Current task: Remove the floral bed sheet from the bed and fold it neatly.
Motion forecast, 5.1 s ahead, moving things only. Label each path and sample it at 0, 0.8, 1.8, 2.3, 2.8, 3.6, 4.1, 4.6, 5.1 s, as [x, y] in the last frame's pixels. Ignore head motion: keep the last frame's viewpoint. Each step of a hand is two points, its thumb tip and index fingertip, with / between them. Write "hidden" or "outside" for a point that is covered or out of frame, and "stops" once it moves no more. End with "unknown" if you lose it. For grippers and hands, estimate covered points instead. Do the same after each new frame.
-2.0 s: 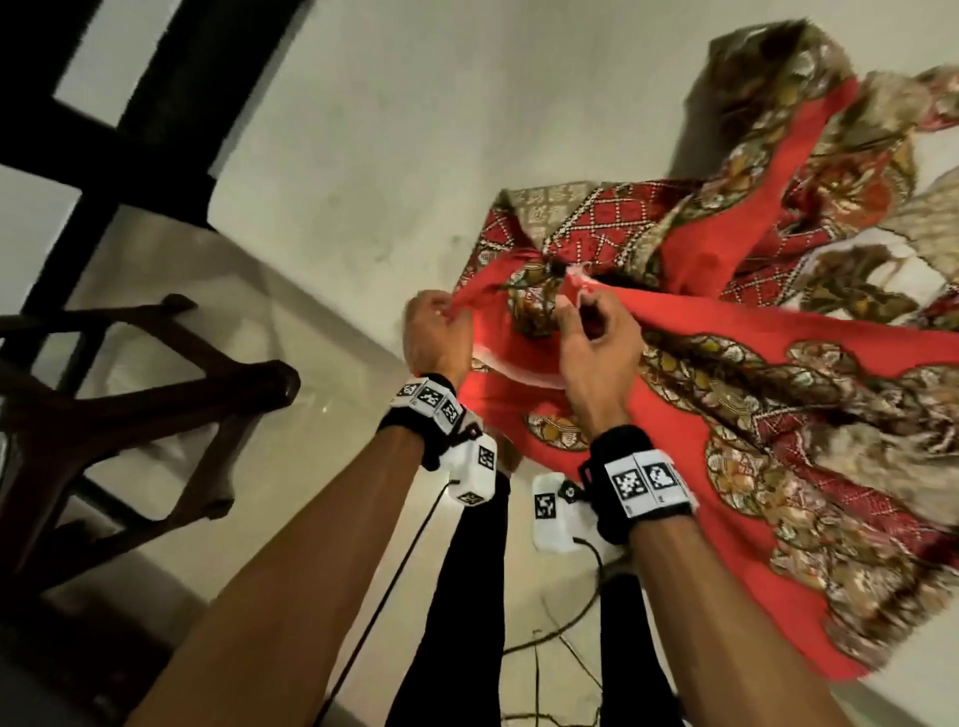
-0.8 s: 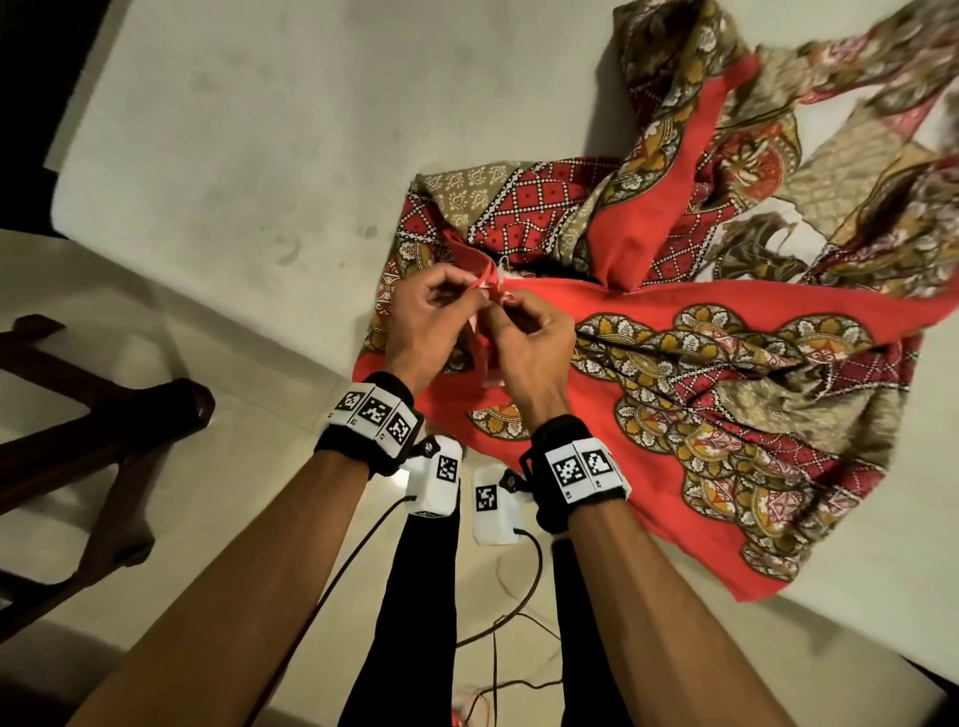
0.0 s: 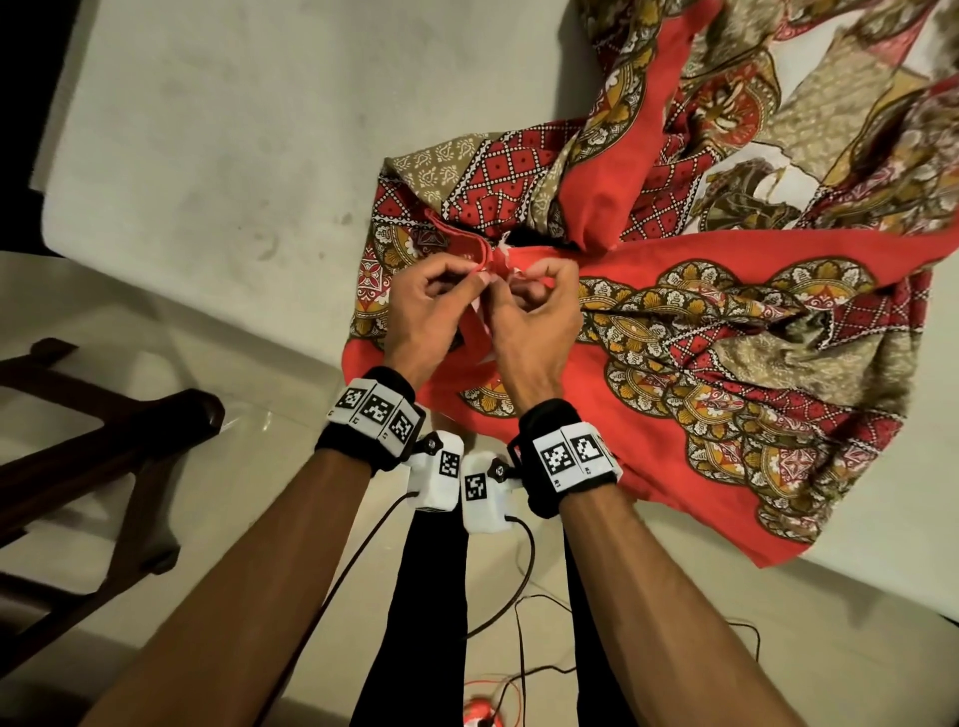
red floral patterned bed sheet: [674, 255] [661, 249] [706, 281] [822, 290] [885, 295] [922, 322] [891, 339] [885, 334] [937, 356]
left hand: [480, 276]/[479, 274] [471, 263]/[471, 269] [566, 318]/[557, 276] [706, 364]/[713, 319] [708, 396]/[724, 373] [693, 353]/[717, 334] [658, 400]/[669, 389] [721, 446]/[743, 424] [864, 499]/[783, 434]
right hand: [500, 278]/[523, 279] [461, 282]/[481, 251] [586, 259]/[580, 285] [772, 317]/[790, 347] outside outside outside outside outside

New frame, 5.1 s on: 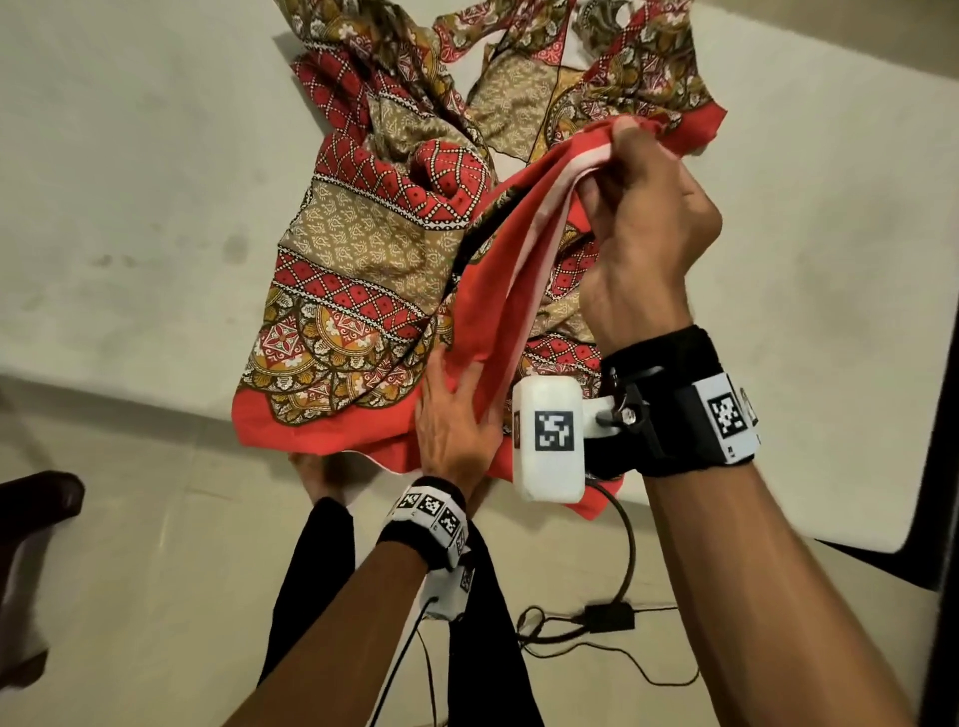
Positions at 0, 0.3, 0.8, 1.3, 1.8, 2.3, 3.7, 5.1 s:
red floral patterned bed sheet: [465, 240] [458, 236] [456, 240] [453, 242] [457, 244] [441, 243] hidden hidden
left hand: [513, 389]/[477, 359] [539, 318]/[484, 303] [446, 386]/[443, 372] [414, 398]/[412, 383] [341, 360]/[339, 355] [294, 359]/[305, 337] unknown
right hand: [610, 137]/[614, 146] [572, 145]/[573, 152] [606, 132]/[608, 141] [656, 137]/[652, 143] [701, 171]/[704, 184] [670, 233]/[671, 239] unknown

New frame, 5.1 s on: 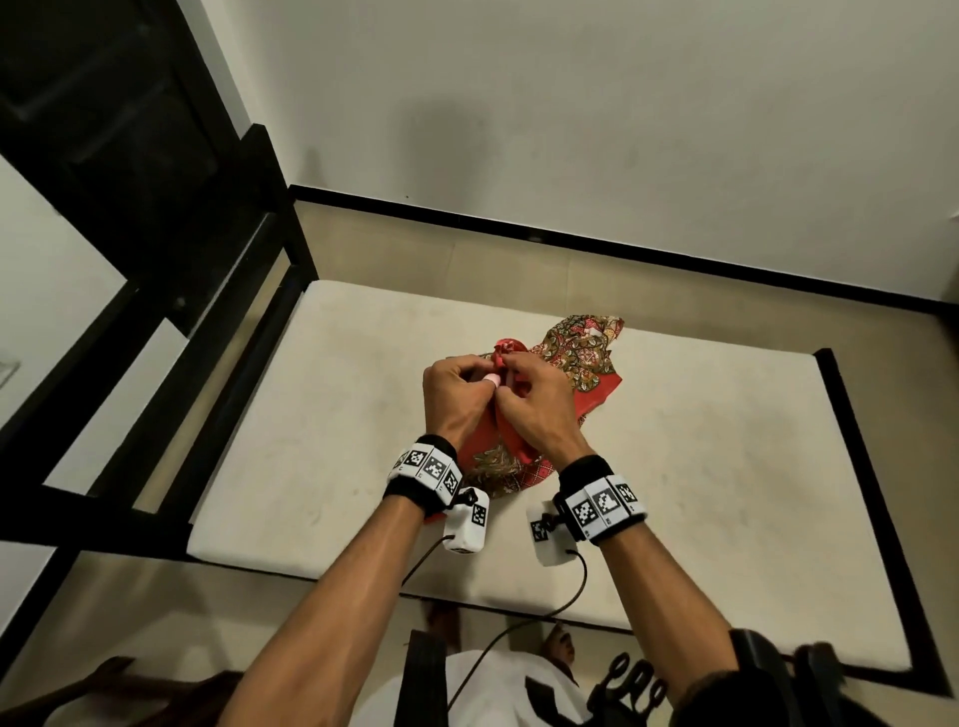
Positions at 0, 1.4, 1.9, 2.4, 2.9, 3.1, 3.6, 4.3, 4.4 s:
red floral patterned bed sheet: [554, 382] [569, 365] [586, 371] [598, 370] [568, 399] [561, 406] [572, 452] [560, 434] [562, 428]
left hand: [493, 382]/[502, 370] [478, 426]/[492, 407] [506, 483]/[486, 459] [496, 426]/[500, 420] [486, 342]/[480, 355] [545, 343]/[541, 357] [579, 388]/[582, 385] [533, 435]/[535, 421] [517, 460]/[513, 429]
right hand: [502, 386]/[495, 361] [691, 230]/[698, 218] [698, 234]/[706, 220] [728, 239]/[732, 227] [675, 359]/[683, 340] [621, 381]/[623, 355] [582, 388]/[577, 390] [591, 385]/[600, 387] [602, 371]/[612, 372]

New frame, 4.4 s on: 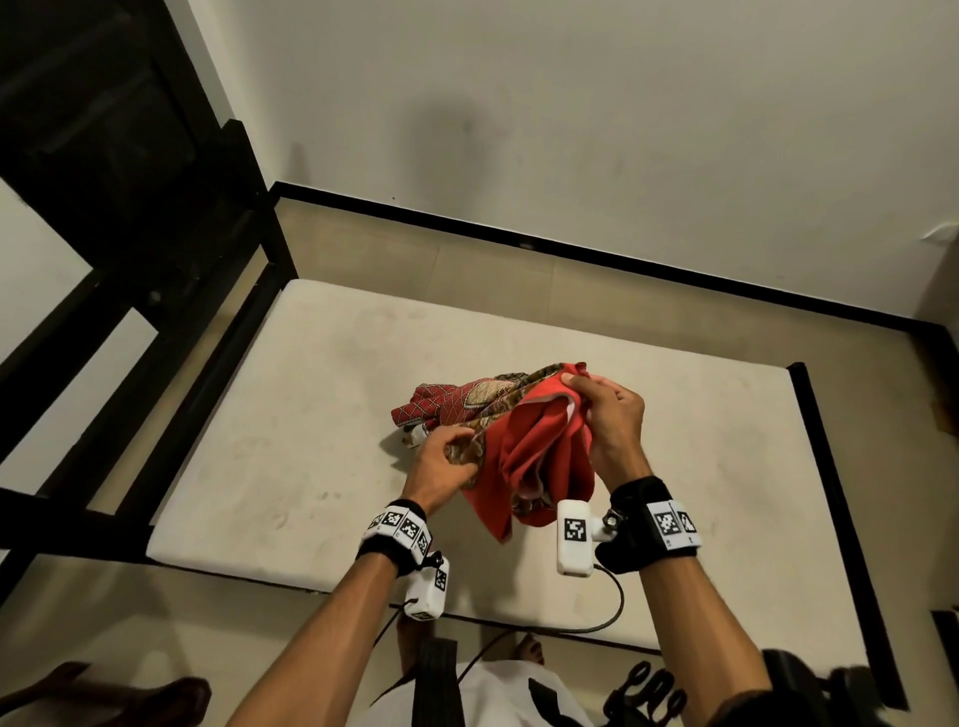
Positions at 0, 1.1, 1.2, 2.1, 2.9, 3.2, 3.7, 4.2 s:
red floral patterned bed sheet: [521, 438] [537, 423] [536, 423] [536, 428] [522, 449] [516, 439] [507, 444] [531, 457]
left hand: [477, 469]/[475, 437] [443, 428]/[445, 400] [442, 432]/[443, 410] [417, 461]/[429, 446] [411, 397]/[411, 373] [383, 381]/[381, 363] [375, 361]/[385, 344] [514, 371]/[524, 359]
right hand: [560, 382]/[570, 383] [599, 364]/[606, 366] [595, 362]/[603, 365] [598, 369]/[603, 371] [619, 432]/[611, 441] [644, 448]/[637, 457] [694, 391]/[696, 391] [559, 365]/[567, 356]

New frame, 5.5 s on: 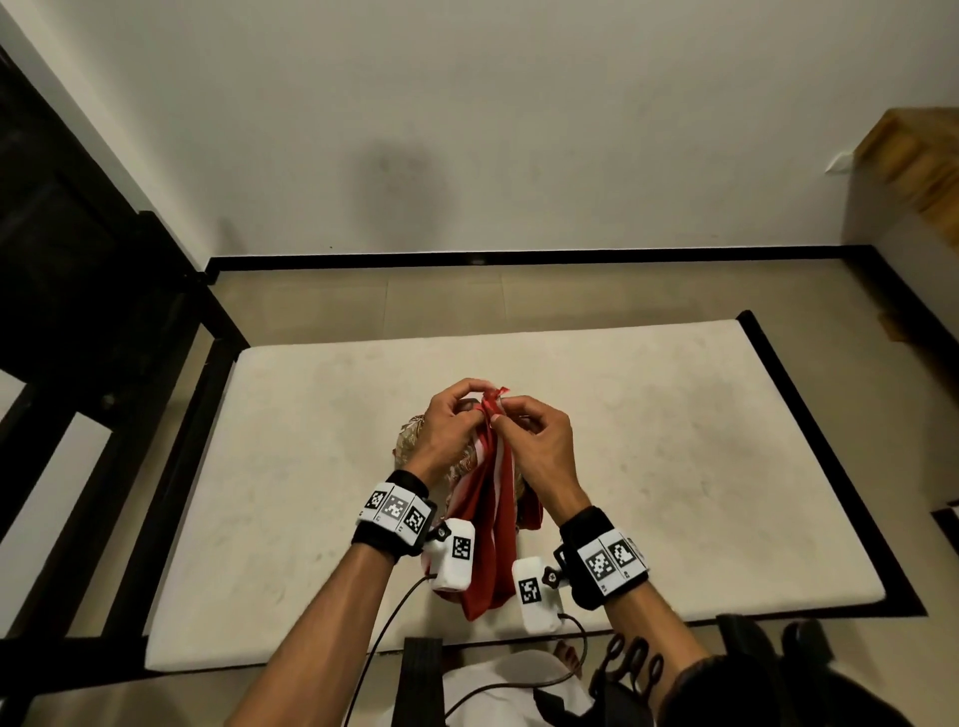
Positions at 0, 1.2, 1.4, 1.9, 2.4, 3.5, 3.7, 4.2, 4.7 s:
red floral patterned bed sheet: [482, 487] [470, 406] [466, 403] [455, 401] [441, 404] [422, 322] [417, 329] [410, 332] [435, 282]
left hand: [484, 413]/[499, 396] [397, 277]/[399, 263] [362, 276]/[357, 261] [334, 275]/[329, 258] [341, 252]/[337, 242] [138, 125]/[137, 123] [143, 129]/[138, 120] [158, 154]/[153, 145] [218, 80]/[214, 59]
right hand: [498, 414]/[492, 404] [582, 468]/[591, 447] [610, 452]/[615, 445] [597, 429]/[590, 425] [578, 465]/[579, 467] [707, 152]/[679, 145] [699, 165]/[671, 161] [673, 197]/[652, 188] [654, 121]/[634, 117]

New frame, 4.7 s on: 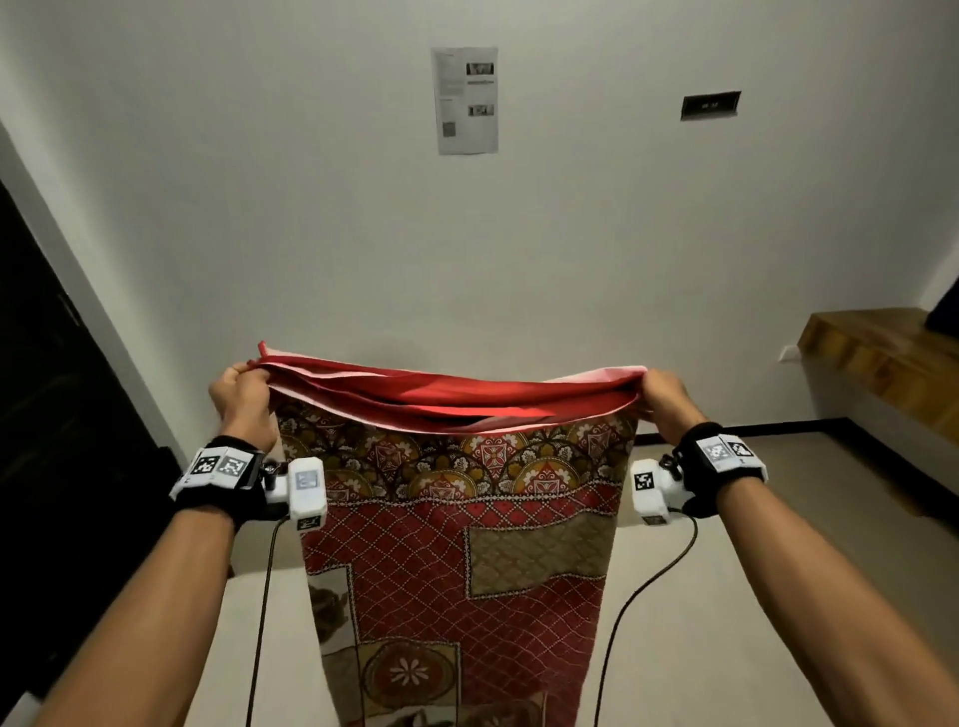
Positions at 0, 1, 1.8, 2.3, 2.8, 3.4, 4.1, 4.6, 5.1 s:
red floral patterned bed sheet: [450, 540] [445, 543] outside outside outside [470, 444] [489, 586] outside outside
left hand: [266, 375]/[265, 359] [238, 482]/[238, 471] outside outside outside/[220, 720] [213, 275]/[203, 250] [263, 557]/[263, 538] outside outside
right hand: [634, 382]/[617, 380] [666, 476]/[648, 478] outside outside outside/[729, 726] [707, 302]/[680, 277] [706, 545]/[682, 544] outside outside

